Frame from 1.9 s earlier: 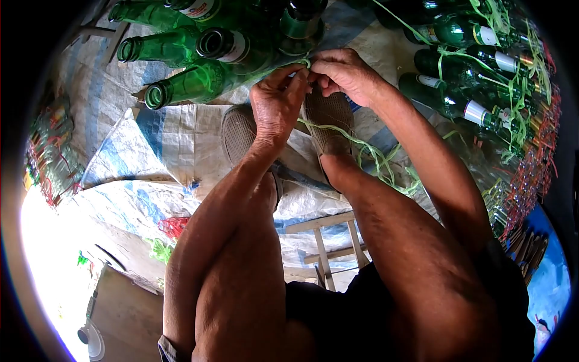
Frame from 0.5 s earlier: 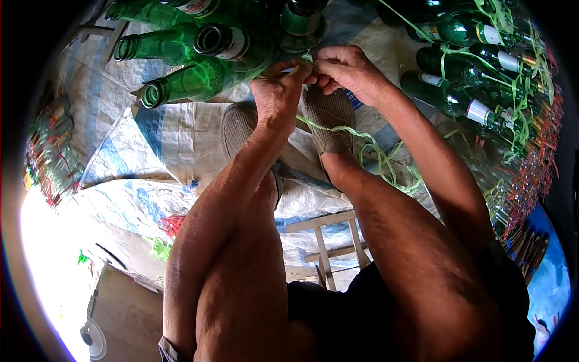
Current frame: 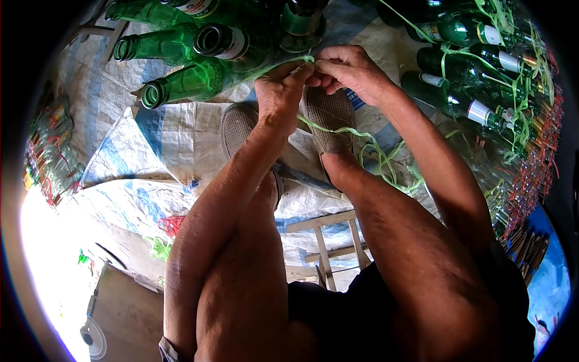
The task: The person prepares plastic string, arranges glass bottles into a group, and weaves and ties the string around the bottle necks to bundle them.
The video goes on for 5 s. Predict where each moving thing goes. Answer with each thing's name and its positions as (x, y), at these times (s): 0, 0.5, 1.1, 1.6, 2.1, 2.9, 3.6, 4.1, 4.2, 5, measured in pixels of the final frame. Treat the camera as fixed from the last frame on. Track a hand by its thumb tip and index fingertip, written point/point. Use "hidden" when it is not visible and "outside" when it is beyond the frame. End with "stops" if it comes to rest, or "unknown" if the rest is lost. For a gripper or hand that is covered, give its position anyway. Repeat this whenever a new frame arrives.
left hand: (311, 66)/(315, 69) (306, 65)/(311, 69) (309, 64)/(312, 65) (311, 65)/(313, 69) (311, 67)/(313, 68) (301, 72)/(303, 78) (302, 74)/(300, 84) (299, 72)/(299, 78) (298, 72)/(297, 76) (321, 94)/(329, 99)
right hand: (317, 62)/(312, 69) (317, 62)/(314, 69) (318, 64)/(317, 64) (318, 61)/(313, 66) (314, 60)/(319, 68) (318, 45)/(319, 50) (318, 44)/(320, 50) (319, 42)/(314, 44) (319, 40)/(313, 42) (308, 66)/(311, 78)

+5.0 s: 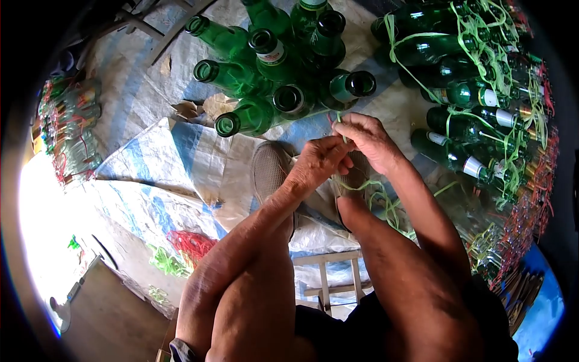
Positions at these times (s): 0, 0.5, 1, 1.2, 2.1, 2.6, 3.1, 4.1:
light green plastic string: (362, 186) (354, 127) (365, 130) stops
plain green glass bottle: (248, 117) (248, 117) (248, 117) (247, 117) (246, 119) (245, 114) (245, 113) (232, 109)
green bottle with neck label: (291, 98) (291, 98) (291, 98) (291, 98) (291, 98) (286, 103) (288, 110) (306, 119)
left hand: (348, 148)/(352, 152) (281, 162)/(280, 159) (260, 130)/(233, 102) (254, 127)/(238, 105) (255, 128)/(240, 107) (254, 129)/(238, 107) (255, 129)/(239, 107) (265, 151)/(249, 124)
right hand: (341, 123)/(341, 132) (368, 122)/(375, 108) (328, 104)/(340, 66) (329, 100)/(340, 71) (333, 106)/(336, 63) (294, 121)/(279, 98) (285, 128)/(287, 114) (316, 127)/(295, 102)

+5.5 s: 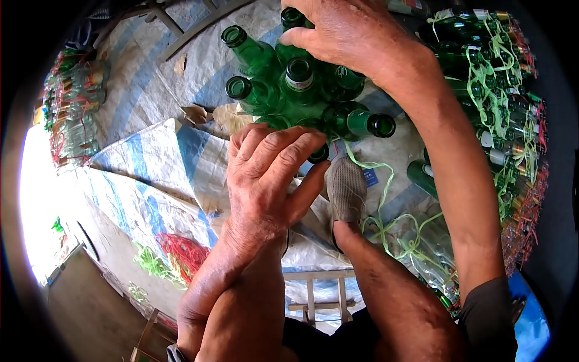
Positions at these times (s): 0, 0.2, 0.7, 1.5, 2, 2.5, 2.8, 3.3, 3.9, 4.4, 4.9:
green bottle with white labels: (422, 177) (422, 177) (422, 177) (422, 177) (422, 177) (422, 177) (422, 177) (422, 177) (422, 177) (442, 188) (447, 191)
plain green glass bottle: (271, 123) (270, 121) (268, 118) (259, 120) (272, 114) (280, 113) (280, 115) (281, 118) (283, 123) (282, 123) (287, 124)
green bottle with neck label: (315, 140) (314, 139) (311, 129) (311, 136) (312, 129) (318, 132) (316, 145) (320, 145) (318, 141) (316, 147) (319, 148)
left hand: (314, 163)/(320, 136) (315, 163)/(321, 135) (315, 161)/(319, 134) (313, 163)/(315, 135) (316, 161)/(318, 133) (313, 162)/(320, 134) (314, 159)/(321, 133) (313, 158)/(324, 134) (317, 163)/(321, 138) (315, 166)/(323, 135) (322, 174)/(326, 143)
right hand: (296, 27)/(314, 16) (293, 24)/(310, 13) (298, 18)/(309, 12) (297, 82)/(297, 51) (303, 67)/(307, 54) (308, 56)/(312, 47) (337, 58)/(346, 52) (486, 208)/(503, 194) (468, 206)/(478, 199) (463, 199)/(467, 195) (492, 210)/(490, 203)

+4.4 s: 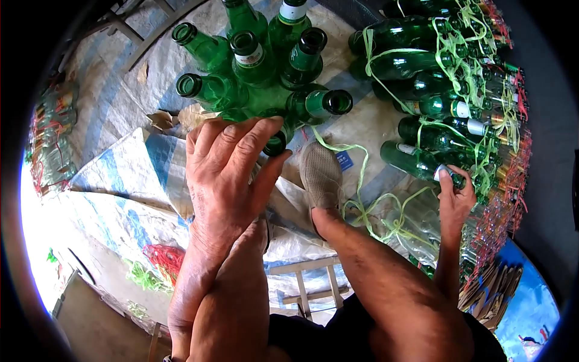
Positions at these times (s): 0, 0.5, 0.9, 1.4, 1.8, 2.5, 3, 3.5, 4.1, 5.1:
light green plastic string: (353, 147) (353, 147) (353, 147) (353, 147) (353, 147) (353, 147) (353, 147) (353, 147) (353, 147) (318, 136)
green bottle with white labels: (418, 163) (421, 165) (411, 202) (321, 131) (276, 100) (255, 96) (261, 96) (253, 94) (263, 97) (263, 97)
green bottle with neck label: (276, 136) (280, 136) (275, 135) (271, 150) (273, 151) (281, 160) (277, 156) (274, 154) (276, 151) (281, 147)
left hand: (275, 155)/(276, 121) (283, 163)/(280, 130) (278, 164)/(280, 131) (278, 169)/(268, 137) (278, 169)/(266, 139) (280, 176)/(276, 150) (280, 174)/(269, 143) (276, 170)/(265, 141) (277, 168)/(268, 138) (277, 166)/(271, 136)
right hand: (444, 173)/(448, 169) (475, 182)/(473, 174) (526, 253)/(529, 223) (544, 215)/(551, 176) (393, 97)/(410, 49) (250, 106)/(260, 76) (263, 104)/(278, 86) (249, 106)/(263, 83) (325, 109)/(322, 92) (324, 145)/(326, 146)

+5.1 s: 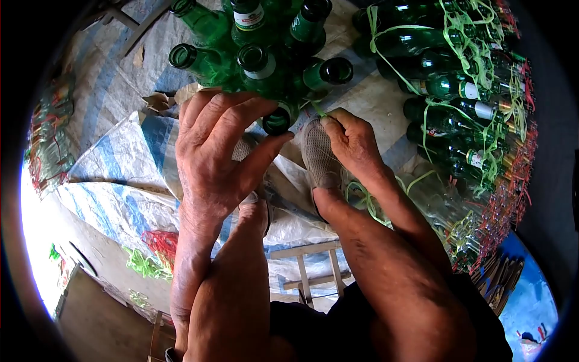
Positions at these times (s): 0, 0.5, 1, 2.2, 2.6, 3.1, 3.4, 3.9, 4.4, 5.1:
light green plastic string: (320, 112) (321, 109) (323, 108) (338, 116) (340, 117) (342, 105) (433, 190) (404, 179) (402, 180) (398, 178)
left hand: (275, 137)/(269, 102) (280, 133)/(279, 101) (280, 136)/(279, 99) (337, 180)/(322, 95) (342, 167)/(301, 85) (342, 147)/(308, 75) (346, 125)/(303, 66) unknown
right hand: (327, 120)/(329, 122) (333, 120)/(337, 127) (339, 123)/(345, 131) (363, 127)/(376, 138) (367, 129)/(371, 132) (360, 132)/(373, 140) (351, 151)/(367, 155) (344, 152)/(351, 154) (341, 140)/(348, 148) (337, 143)/(348, 155)

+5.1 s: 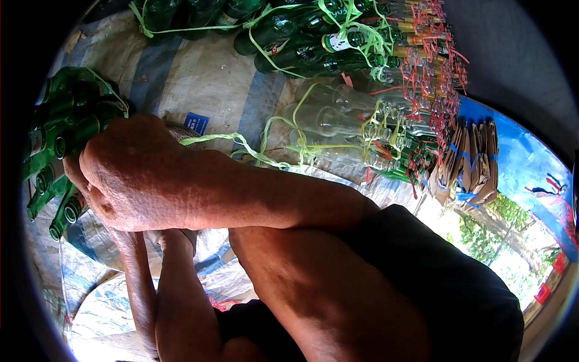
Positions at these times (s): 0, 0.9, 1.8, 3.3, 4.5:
light green plastic string: (222, 137) (228, 136) (202, 131) (71, 209) (82, 148)
left hand: (93, 154)/(70, 143) (96, 149)/(78, 134) (78, 168)/(81, 151) (92, 162)/(63, 155) (99, 172)/(61, 158)
right hand: (101, 189)/(120, 183) (107, 188)/(124, 182) (95, 180)/(107, 178) (38, 186)/(35, 181) (86, 149)/(87, 146)

